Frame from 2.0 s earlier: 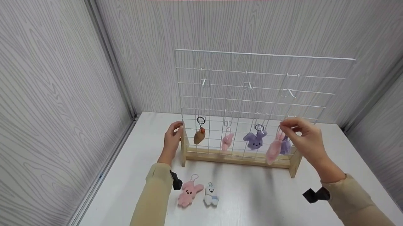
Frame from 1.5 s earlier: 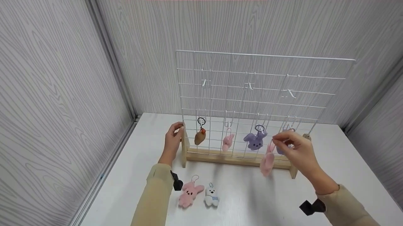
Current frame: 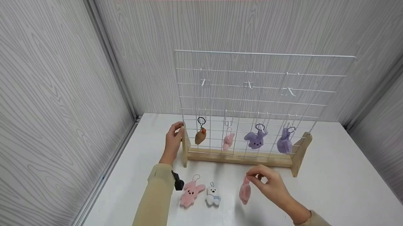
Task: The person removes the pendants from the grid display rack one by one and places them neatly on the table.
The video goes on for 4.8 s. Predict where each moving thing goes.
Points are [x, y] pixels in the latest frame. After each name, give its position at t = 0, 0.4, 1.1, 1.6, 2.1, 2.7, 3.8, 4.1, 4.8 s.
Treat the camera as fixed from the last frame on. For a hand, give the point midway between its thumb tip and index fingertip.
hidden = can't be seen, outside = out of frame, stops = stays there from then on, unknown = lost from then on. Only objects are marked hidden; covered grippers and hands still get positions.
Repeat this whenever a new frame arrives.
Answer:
pink bunny plush pendant: [245, 191] [240, 202] [234, 208] [232, 202] [229, 201] [229, 199] [233, 196] stops
right hand: [245, 173] [240, 183] [231, 189] [229, 181] [225, 175] [223, 170] [228, 169] [231, 169] [234, 166]

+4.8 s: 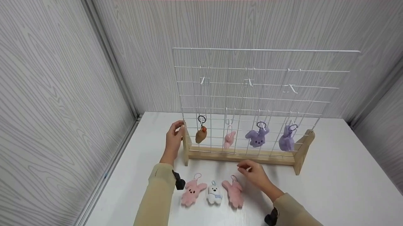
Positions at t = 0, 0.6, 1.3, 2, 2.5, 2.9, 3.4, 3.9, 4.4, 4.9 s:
brown capybara plush pendant: [201, 135] [201, 135] [201, 135] [201, 135] [201, 135] [201, 135] [201, 135] [200, 135] [203, 141] [204, 145]
right hand: [235, 164] [231, 164] [221, 163] [211, 154] [205, 137] [202, 123] [200, 117] [196, 117] [197, 120] [199, 123]

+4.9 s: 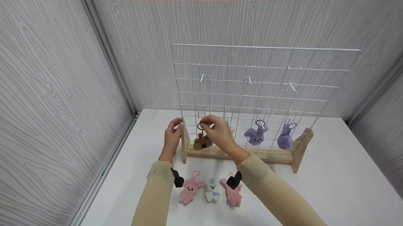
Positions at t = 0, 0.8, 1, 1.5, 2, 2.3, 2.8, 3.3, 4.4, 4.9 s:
brown capybara plush pendant: [203, 143] [209, 154] [211, 159] [213, 166] [220, 172] [226, 175] [233, 178] [242, 181] [252, 196] [251, 206]
right hand: [198, 121] [205, 136] [206, 140] [209, 148] [217, 154] [222, 157] [231, 160] [241, 163] [252, 180] [251, 189]

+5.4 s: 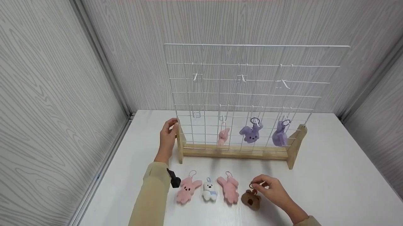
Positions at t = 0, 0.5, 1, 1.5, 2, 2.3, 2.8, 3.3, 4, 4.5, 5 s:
right hand: [248, 180] [248, 174] [246, 171] [246, 172] [247, 173] [248, 171] [249, 168] [245, 165] [241, 160] [237, 152] [232, 141]

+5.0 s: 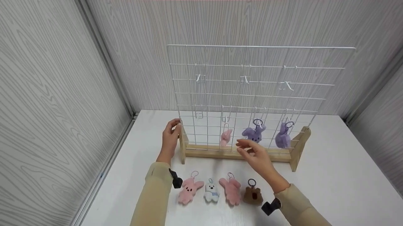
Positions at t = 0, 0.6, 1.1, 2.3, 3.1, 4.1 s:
pink bunny plush pendant: [225, 137] [225, 137] [225, 139] [227, 153] [236, 159] [253, 176]
right hand: [234, 143] [229, 128] [223, 122] [223, 128] [233, 144] [254, 156]

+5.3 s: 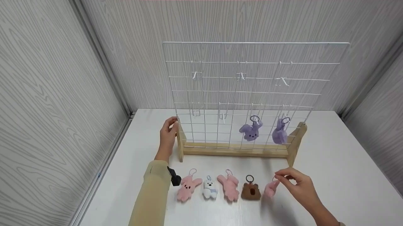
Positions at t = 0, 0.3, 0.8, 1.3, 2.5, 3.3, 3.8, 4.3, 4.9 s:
pink bunny plush pendant: [271, 189] [274, 195] [278, 201] [274, 195] [272, 192] stops
right hand: [273, 173] [277, 180] [279, 182] [275, 174] [267, 166] [268, 163] [269, 161] [268, 159] [264, 156]

